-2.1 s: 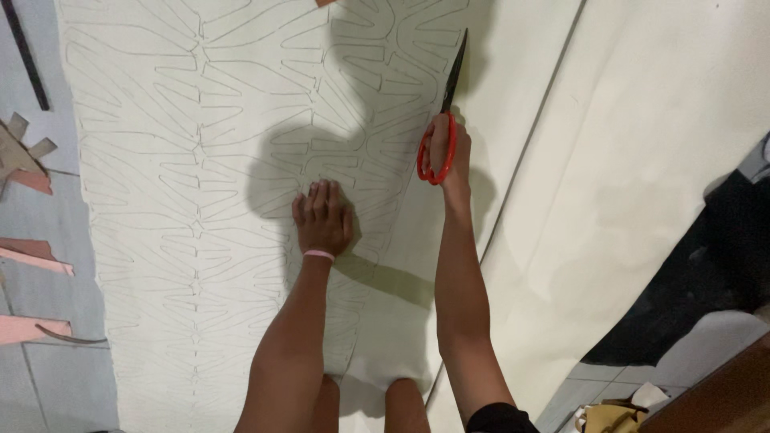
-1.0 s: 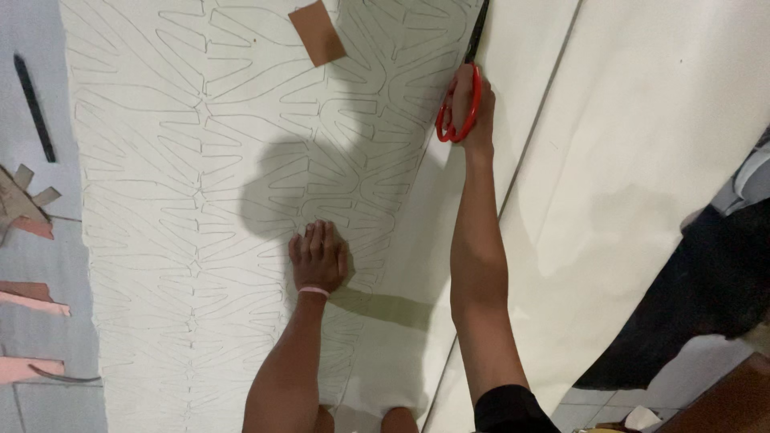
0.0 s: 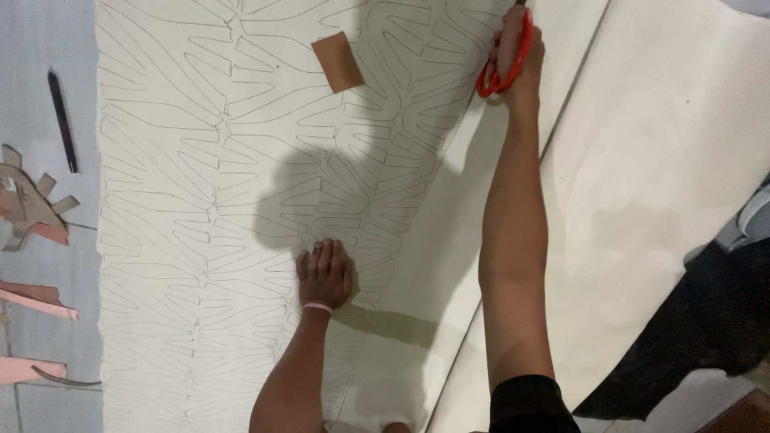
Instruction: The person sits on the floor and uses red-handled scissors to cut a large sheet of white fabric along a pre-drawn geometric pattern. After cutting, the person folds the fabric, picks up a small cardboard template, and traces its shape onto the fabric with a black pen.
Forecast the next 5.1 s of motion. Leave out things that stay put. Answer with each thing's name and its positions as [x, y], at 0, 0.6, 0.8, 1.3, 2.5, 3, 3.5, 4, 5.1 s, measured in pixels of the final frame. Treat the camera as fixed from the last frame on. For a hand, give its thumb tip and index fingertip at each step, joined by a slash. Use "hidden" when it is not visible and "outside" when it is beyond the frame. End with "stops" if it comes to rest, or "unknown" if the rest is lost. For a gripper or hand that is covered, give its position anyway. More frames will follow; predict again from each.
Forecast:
red-handled scissors: [515, 22] [534, 72] [481, 242] [464, 254] [468, 246] [468, 246] [464, 250] [417, 356] [399, 392]
white sheet with traced patterns: [265, 210] [265, 210] [265, 210] [265, 210] [265, 210] [265, 210] [265, 210] [265, 210] outside
small brown rectangular piece: [338, 61] [338, 61] [338, 61] [338, 61] [126, 83] hidden hidden hidden hidden
left hand: [347, 265]/[336, 243] [348, 263]/[337, 240] [348, 260]/[337, 239] [348, 264]/[335, 240] [122, 80]/[115, 77] [304, 336]/[268, 329] [330, 336]/[302, 323] [330, 336]/[299, 321] outside
right hand: [519, 5]/[499, 36] [516, 78]/[507, 94] [470, 243]/[475, 245] [452, 250]/[470, 255] [453, 246]/[472, 247] [454, 244]/[475, 246] [457, 246]/[468, 242] [411, 349]/[432, 350] outside

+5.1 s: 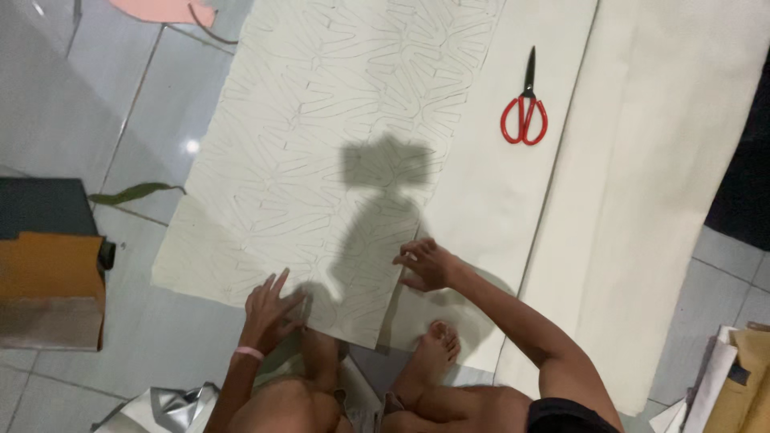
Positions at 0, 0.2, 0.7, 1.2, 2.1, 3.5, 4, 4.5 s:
white sheet with traced patterns: [331, 144] [328, 154] [329, 138] [327, 133] [331, 138] [347, 127] [350, 122] [320, 161]
left hand: [298, 322]/[303, 290] [287, 318]/[304, 299] [304, 226]/[325, 218] [321, 245]/[317, 201] [294, 227]/[306, 221] [308, 188]/[338, 166] [303, 175]/[320, 158] [262, 233]/[272, 222]
right hand: [405, 281]/[398, 259] [404, 296]/[393, 276] [399, 267]/[401, 253] [415, 217]/[428, 227] [395, 253]/[388, 239] [420, 191]/[430, 161] [405, 213]/[412, 183] [401, 264]/[398, 255]

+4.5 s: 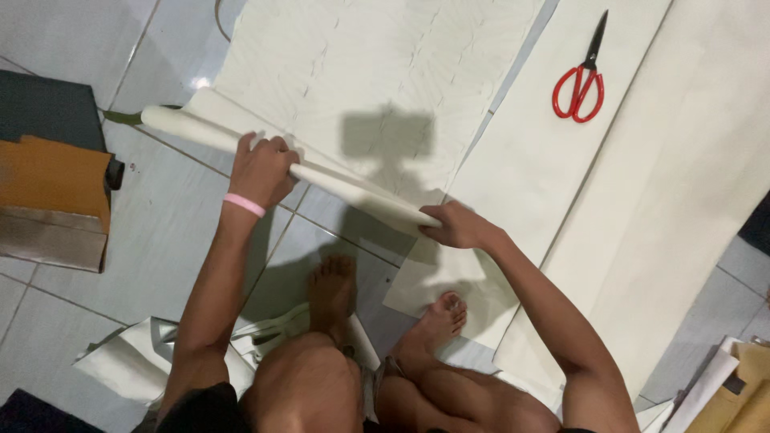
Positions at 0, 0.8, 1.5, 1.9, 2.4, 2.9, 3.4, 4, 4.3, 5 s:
white sheet with traced patterns: [361, 102] [382, 94] [365, 120] [369, 121] [374, 123] [390, 104] [391, 93] [376, 96] [389, 84] [342, 131]
left hand: [286, 173]/[297, 164] [310, 152]/[337, 124] [329, 162]/[337, 150] unknown
right hand: [426, 228]/[423, 220] [461, 153]/[480, 129] [448, 184]/[458, 158] [366, 314]/[338, 287] [393, 243]/[400, 198] [448, 122]/[469, 96] [472, 144]/[490, 137] [477, 162]/[476, 154] [473, 163]/[476, 153] [463, 171]/[473, 157]

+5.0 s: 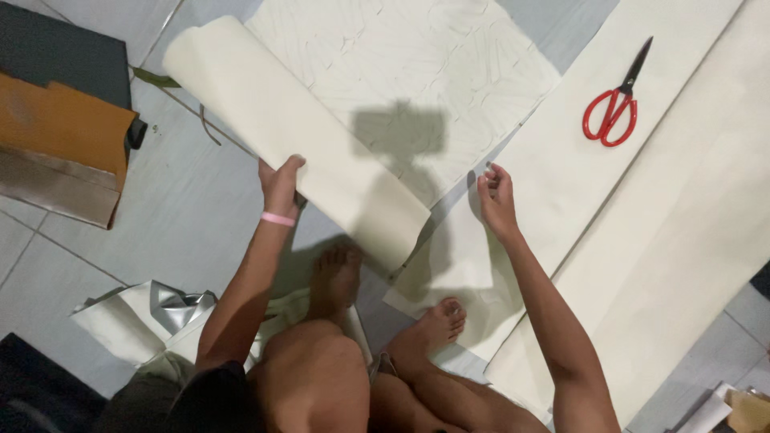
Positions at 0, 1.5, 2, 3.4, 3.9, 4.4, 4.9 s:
white sheet with traced patterns: [367, 120] [378, 128] [389, 111] outside outside [33, 26] outside
large plain white sheet: [620, 216] [620, 216] [620, 216] [620, 216] [620, 216] [648, 210] [640, 177]
left hand: [306, 156]/[291, 138] [356, 152]/[335, 124] [387, 161]/[355, 140] [91, 35]/outside [397, 224]/[397, 203] [426, 268]/[422, 251] [447, 241]/[437, 237]
right hand: [482, 177]/[494, 165] [512, 178]/[506, 174] [487, 179]/[496, 168] [470, 199]/[464, 197] [525, 171]/[547, 161] [582, 141]/[607, 143] [583, 127]/[598, 132]

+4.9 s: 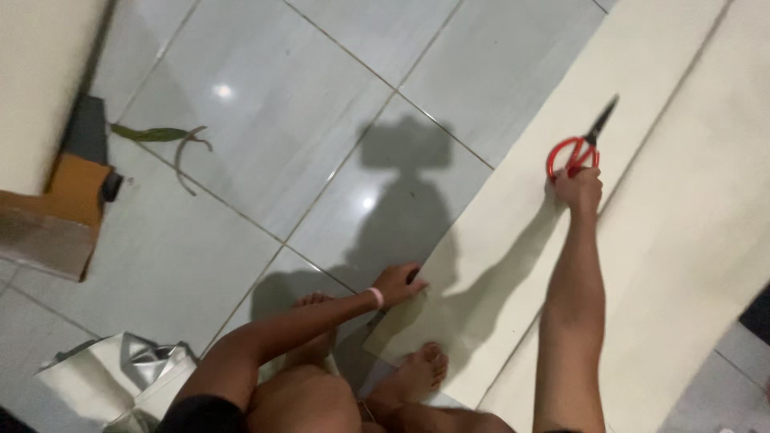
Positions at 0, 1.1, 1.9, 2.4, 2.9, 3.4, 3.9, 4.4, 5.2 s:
red-handled scissors: [588, 140] [526, 211] [747, 358] [753, 393] [619, 356] [625, 344] [536, 308] [606, 362] [523, 275]
large plain white sheet: [608, 229] [496, 227] [502, 182] [473, 200] [478, 211] [497, 202] [464, 200] [463, 206] [480, 193]
left hand: [426, 284]/[417, 279] [339, 155]/[339, 157] [305, 128]/[309, 132] [257, 144]/[261, 146] [261, 140]/[259, 140] [251, 120]/[250, 122] [236, 104]/[233, 107] [225, 104]/[222, 107] [216, 132]/[201, 125]
right hand: [558, 168]/[574, 171] [498, 226]/[530, 218] [687, 298]/[688, 321] [716, 354]/[737, 369] [573, 348]/[584, 368] [590, 350]/[611, 371] [512, 327]/[539, 331] [591, 381]/[607, 396] [511, 291]/[528, 298]

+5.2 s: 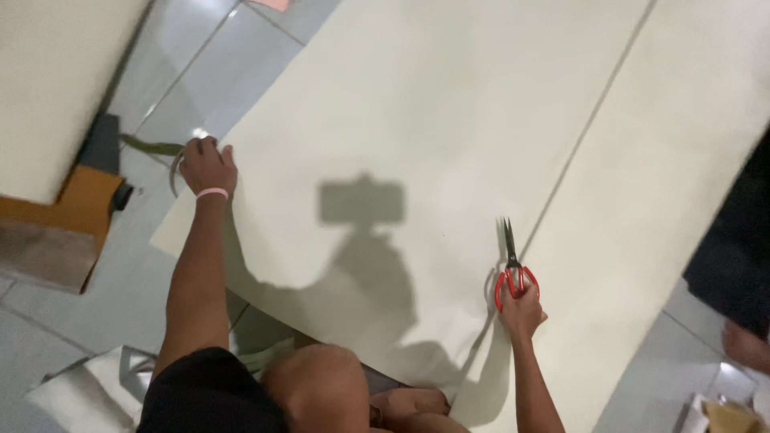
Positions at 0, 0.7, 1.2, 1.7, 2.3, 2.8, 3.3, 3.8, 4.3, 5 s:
red-handled scissors: [513, 265] [516, 259] [469, 215] [433, 174] [424, 173] [311, 44] [281, 1] stops
large plain white sheet: [469, 192] outside stops
three-pronged cardboard template with stem: hidden hidden hidden hidden hidden outside outside outside outside [342, 28]
small three-pronged cardboard template: hidden hidden hidden hidden hidden outside outside outside outside [362, 13]
green leaf-shaped scrap: [154, 147] [154, 147] [156, 164] [161, 113] stops
thin curved gray strip: [173, 172] [129, 191] [151, 198] [147, 151] stops
left hand: [228, 149]/[213, 144] [164, 207]/[137, 194] [161, 194]/[149, 191] [186, 106]/[167, 86] [310, 51]/[291, 37] [312, 57]/[294, 42] [317, 77]/[301, 74] [319, 83]/[302, 81] [319, 85]/[302, 82] [316, 74]/[299, 65]
right hand: [503, 281]/[519, 287] [497, 271]/[517, 279] [458, 235]/[475, 235] [422, 182]/[439, 175] [406, 154]/[425, 145] outside outside outside outside outside

